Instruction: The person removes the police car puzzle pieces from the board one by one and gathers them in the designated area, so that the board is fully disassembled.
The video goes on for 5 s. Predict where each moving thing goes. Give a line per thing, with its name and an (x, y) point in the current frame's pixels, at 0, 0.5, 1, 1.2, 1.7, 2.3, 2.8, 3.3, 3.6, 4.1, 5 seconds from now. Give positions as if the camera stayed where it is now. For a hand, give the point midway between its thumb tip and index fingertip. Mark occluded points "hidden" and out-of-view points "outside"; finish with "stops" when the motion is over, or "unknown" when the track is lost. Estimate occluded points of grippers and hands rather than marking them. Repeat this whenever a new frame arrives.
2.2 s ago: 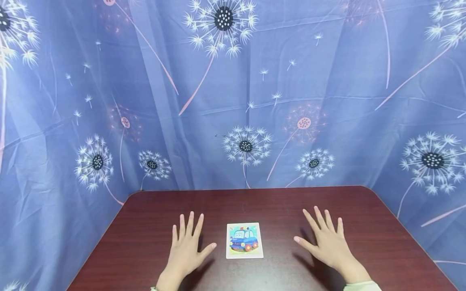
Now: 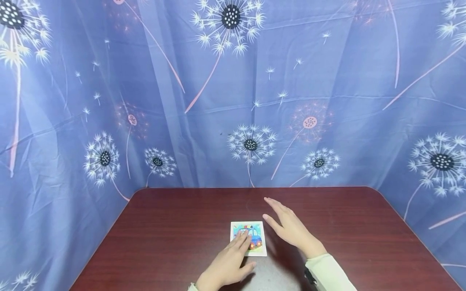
left hand: (255, 249) (258, 256) stops
right hand: (267, 207) (262, 208) (259, 209) (257, 209) (245, 213) (239, 221) (239, 228) (240, 229) (240, 229) (239, 228) (240, 224)

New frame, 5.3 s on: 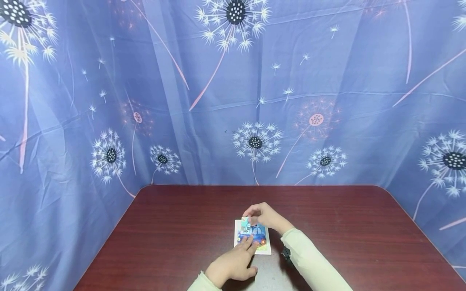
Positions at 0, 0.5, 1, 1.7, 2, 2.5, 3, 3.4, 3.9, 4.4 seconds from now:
turquoise corner puzzle piece: (246, 222) (263, 217) (278, 217) (282, 219) stops
right hand: (248, 219) (265, 213) (281, 213) (286, 216) (286, 216) (284, 214) (268, 214) (256, 218) (248, 225) (249, 228)

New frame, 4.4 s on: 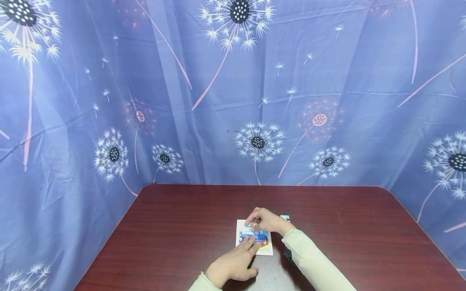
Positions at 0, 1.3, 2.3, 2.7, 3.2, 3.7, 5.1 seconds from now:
puzzle piece with siren lights: (252, 226) (256, 221) (285, 214) (296, 216) (299, 219) stops
right hand: (251, 228) (259, 220) (287, 213) (297, 214) (301, 217) (302, 218) (297, 212)

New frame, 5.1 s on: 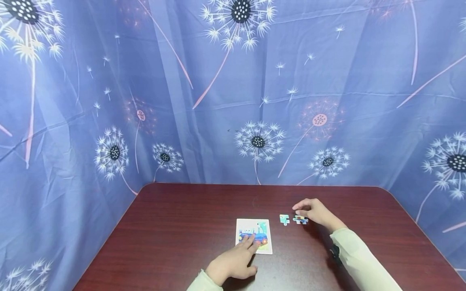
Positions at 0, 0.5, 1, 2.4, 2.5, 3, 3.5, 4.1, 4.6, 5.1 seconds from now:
light blue corner puzzle piece: (262, 226) (262, 226) (262, 226) (263, 225) (263, 225) (262, 225) (261, 224) (267, 221) (279, 217) (291, 214)
right hand: (297, 211) (279, 213) (265, 220) (263, 227) (263, 226) (264, 224) (263, 223) (269, 219) (281, 215) (293, 212)

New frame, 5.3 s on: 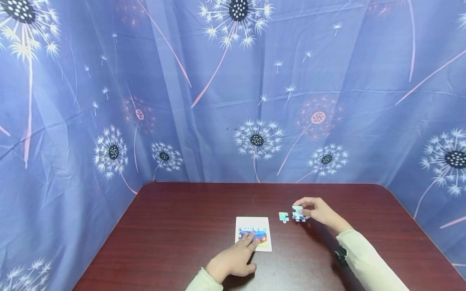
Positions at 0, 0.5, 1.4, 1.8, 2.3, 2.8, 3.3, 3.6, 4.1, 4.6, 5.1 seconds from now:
light blue corner puzzle piece: (297, 211) (310, 212) (316, 217) stops
right hand: (299, 209) (312, 210) (319, 216) (318, 216) (319, 216) (319, 212) (311, 206) (301, 206) (281, 204) (265, 211) (253, 220)

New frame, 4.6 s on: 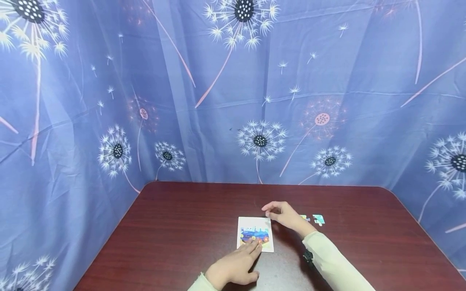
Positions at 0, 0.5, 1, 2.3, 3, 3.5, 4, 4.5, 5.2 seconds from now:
blue car-front puzzle piece: (245, 234) (245, 234) (245, 234) (245, 232) (247, 229) (258, 223) (273, 220) (284, 224) (288, 231)
right hand: (267, 212) (255, 221) (250, 226) (248, 230) (250, 225) (261, 220) (275, 217) (287, 221) (292, 228)

